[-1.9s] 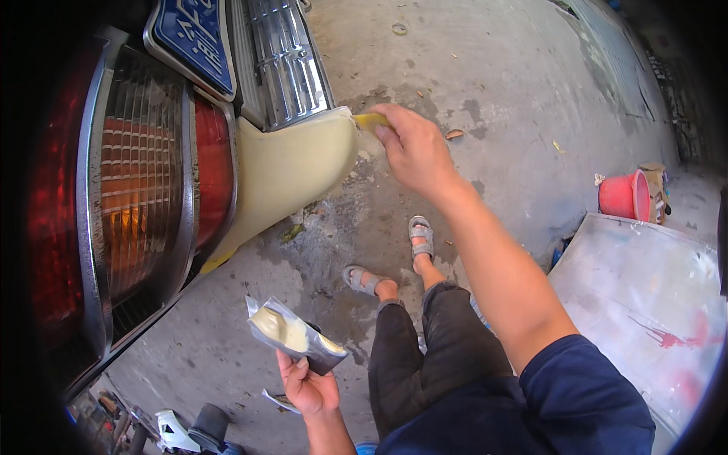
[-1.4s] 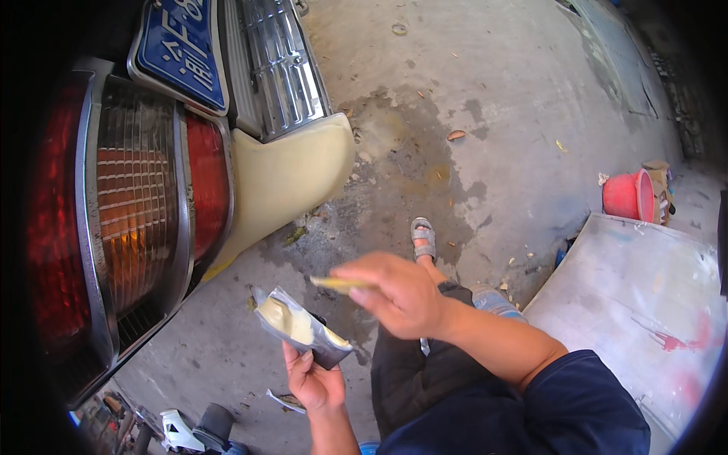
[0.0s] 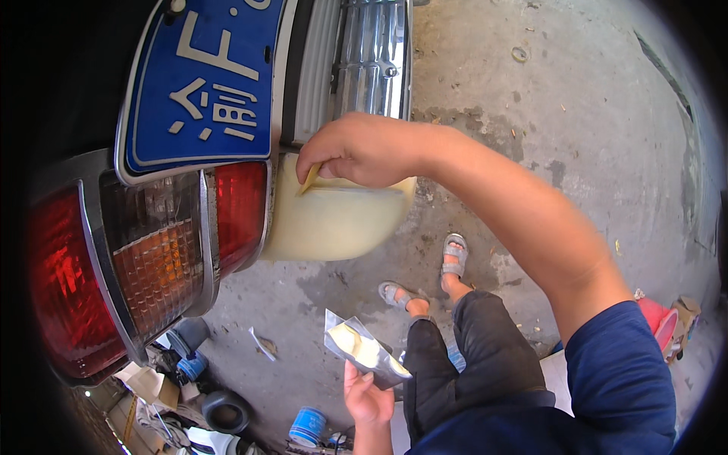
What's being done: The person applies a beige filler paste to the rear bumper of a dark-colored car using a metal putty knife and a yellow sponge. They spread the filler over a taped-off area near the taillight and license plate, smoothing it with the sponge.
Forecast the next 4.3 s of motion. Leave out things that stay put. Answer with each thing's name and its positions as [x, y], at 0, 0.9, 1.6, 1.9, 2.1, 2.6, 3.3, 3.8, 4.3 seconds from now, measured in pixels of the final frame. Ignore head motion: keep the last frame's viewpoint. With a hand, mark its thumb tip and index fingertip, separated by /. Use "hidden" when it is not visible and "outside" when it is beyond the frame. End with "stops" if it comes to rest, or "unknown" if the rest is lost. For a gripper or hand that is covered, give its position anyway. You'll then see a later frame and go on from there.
yellow sponge spreader: [311, 177] [405, 198] [412, 201] [415, 202] [420, 186] [406, 213] [408, 221] [381, 196] [391, 213]
left hand: [372, 379]/[355, 341] [372, 376]/[357, 337] [377, 376]/[361, 339] stops
right hand: [325, 172]/[305, 178] [424, 185]/[404, 192] [384, 208]/[383, 203] [439, 196]/[426, 198] [432, 189]/[409, 172] [437, 227]/[421, 214] [442, 233]/[421, 218] [411, 207]/[387, 191] [426, 224]/[403, 210]

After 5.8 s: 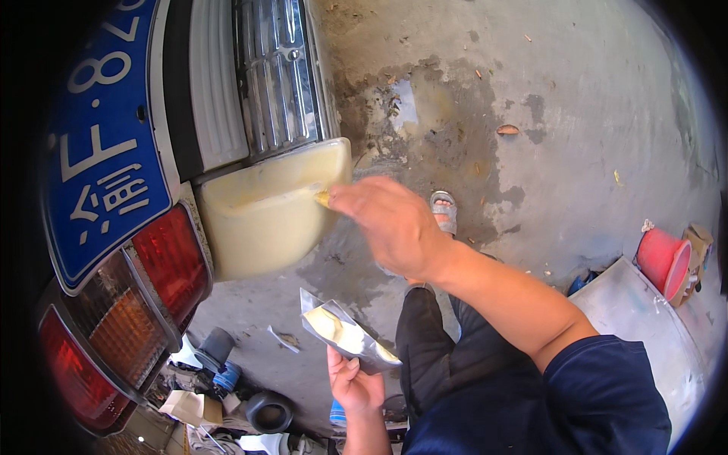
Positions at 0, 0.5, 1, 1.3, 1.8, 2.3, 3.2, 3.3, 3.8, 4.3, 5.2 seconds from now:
yellow sponge spreader: [325, 199] [358, 165] [362, 167] [347, 183] [327, 223] [334, 194] [370, 292] [395, 227] [362, 176] [329, 215] [376, 169]
metal putty knives with beige filler: [345, 333] [344, 335] [347, 334] [343, 335] [319, 336] [321, 335] [277, 329] [282, 327] [286, 336] [290, 344] [302, 337]
left hand: [357, 365]/[336, 324] [354, 367]/[333, 326] [358, 364]/[337, 324] [353, 365]/[333, 327] [325, 364]/[309, 328] [326, 362]/[309, 326] [307, 356]/[272, 332] [309, 358]/[276, 332] unknown
right hand: [361, 215]/[338, 201] [372, 173]/[358, 155] [373, 167]/[358, 148] [364, 190]/[349, 171] [351, 242]/[337, 228] [360, 213]/[344, 194] [398, 300]/[384, 296] [407, 233]/[394, 220] [368, 169]/[356, 152] [361, 233]/[341, 219] [385, 174]/[372, 154]

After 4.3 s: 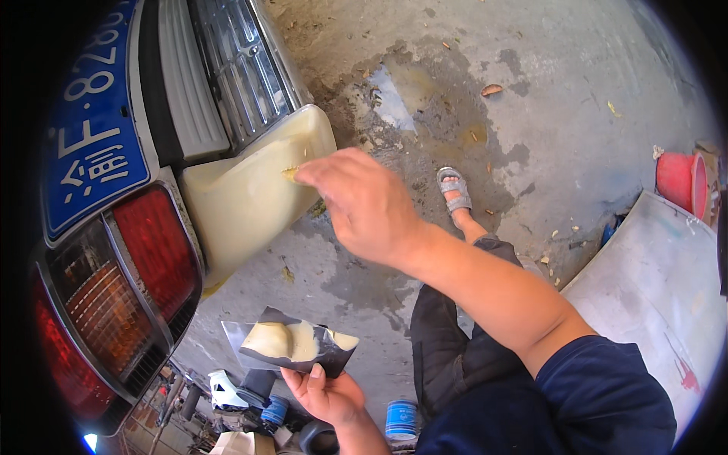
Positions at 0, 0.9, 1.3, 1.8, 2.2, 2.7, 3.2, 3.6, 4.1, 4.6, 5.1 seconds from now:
yellow sponge spreader: [292, 174] [340, 125] [302, 121] [304, 124] [285, 225] [317, 159] [336, 136] [347, 131] [385, 281] [364, 360] [353, 276]
metal putty knives with beige filler: [293, 344] [304, 332] [306, 339] [301, 339] [296, 343] [299, 340] [296, 346] [295, 352] [294, 346] [295, 367] [271, 333]
left hand: [318, 371]/[280, 343] [319, 365]/[283, 327] [323, 371]/[290, 333] [319, 371]/[286, 334] [312, 372]/[279, 338] [313, 370]/[284, 334] [308, 374]/[279, 341] [307, 378]/[280, 346] [309, 373]/[283, 342] [317, 392]/[290, 372] [282, 357]/[274, 340]
right hand: [333, 188]/[306, 174] [351, 127]/[333, 112] [323, 122]/[296, 118] [334, 131]/[309, 121] [319, 231]/[302, 219] [340, 169]/[320, 154] [344, 131]/[330, 113] [345, 123]/[333, 107] [393, 286]/[380, 272] [380, 376]/[367, 377] [361, 273]/[358, 249]

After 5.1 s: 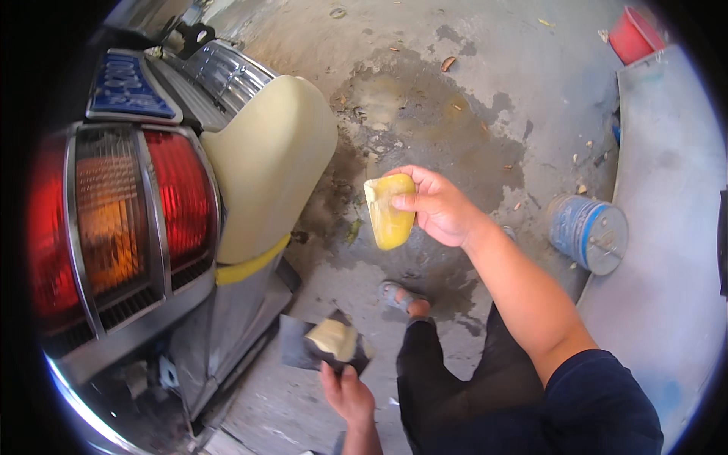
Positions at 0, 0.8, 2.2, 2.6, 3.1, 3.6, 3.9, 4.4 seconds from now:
yellow sponge spreader: [390, 209] [323, 119] [265, 231] [255, 255] [265, 245] [283, 247] [275, 240] [281, 242]
metal putty knives with beige filler: [328, 342] [355, 343] [309, 367] [307, 367] [307, 368] [306, 368] [307, 366] [309, 363]
left hand: [348, 369]/[333, 351] [362, 371]/[355, 346] [313, 389]/[309, 369] [310, 389]/[305, 368] [309, 390]/[306, 369] [310, 386]/[306, 368] stops
right hand: [396, 198]/[384, 179] [342, 128]/[323, 115] [282, 250]/[270, 240] [265, 276]/[261, 264] [277, 265]/[272, 255] [278, 277]/[271, 273] stops

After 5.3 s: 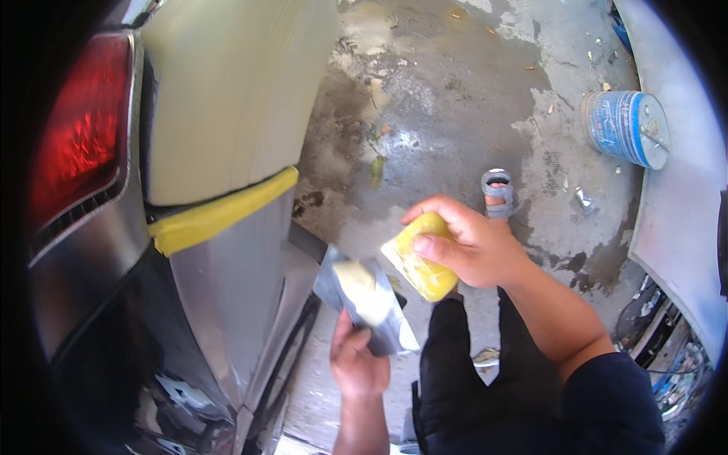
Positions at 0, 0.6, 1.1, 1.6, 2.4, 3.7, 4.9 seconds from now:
yellow sponge spreader: [422, 256] [482, 208] [293, 96] [259, 131] [265, 135] [261, 99] outside
metal putty knives with beige filler: [364, 299] [363, 268] [386, 229] [388, 218] stops
left hand: [366, 337]/[358, 292] [365, 309]/[353, 262] [393, 253]/[379, 226] [398, 239]/[383, 215] stops
right hand: [415, 243]/[403, 220] [483, 193]/[466, 172] [307, 146]/[292, 149] [288, 175]/[270, 173] [294, 178]/[275, 174] [287, 151]/[267, 146] outside

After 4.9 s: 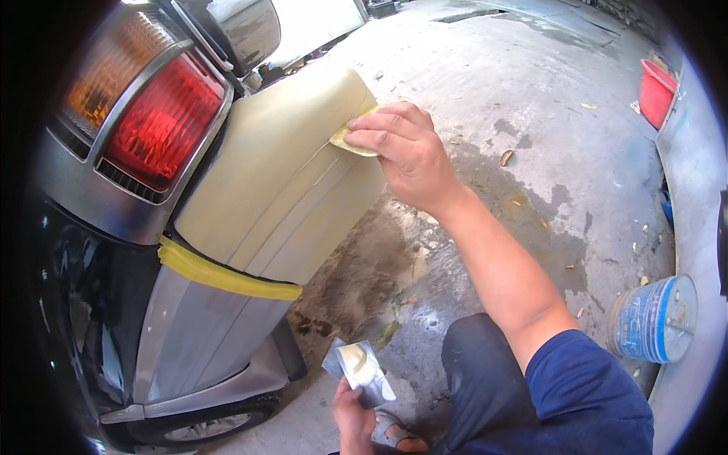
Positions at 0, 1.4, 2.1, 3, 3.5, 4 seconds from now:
yellow sponge spreader: [356, 134] [328, 167] [372, 152] [336, 179] [312, 205] [299, 225]
right hand: [374, 140]/[354, 141] [354, 175]/[329, 167] [379, 165]/[358, 148] [339, 216]/[326, 208] [314, 245]/[299, 239] [303, 266]/[290, 255]

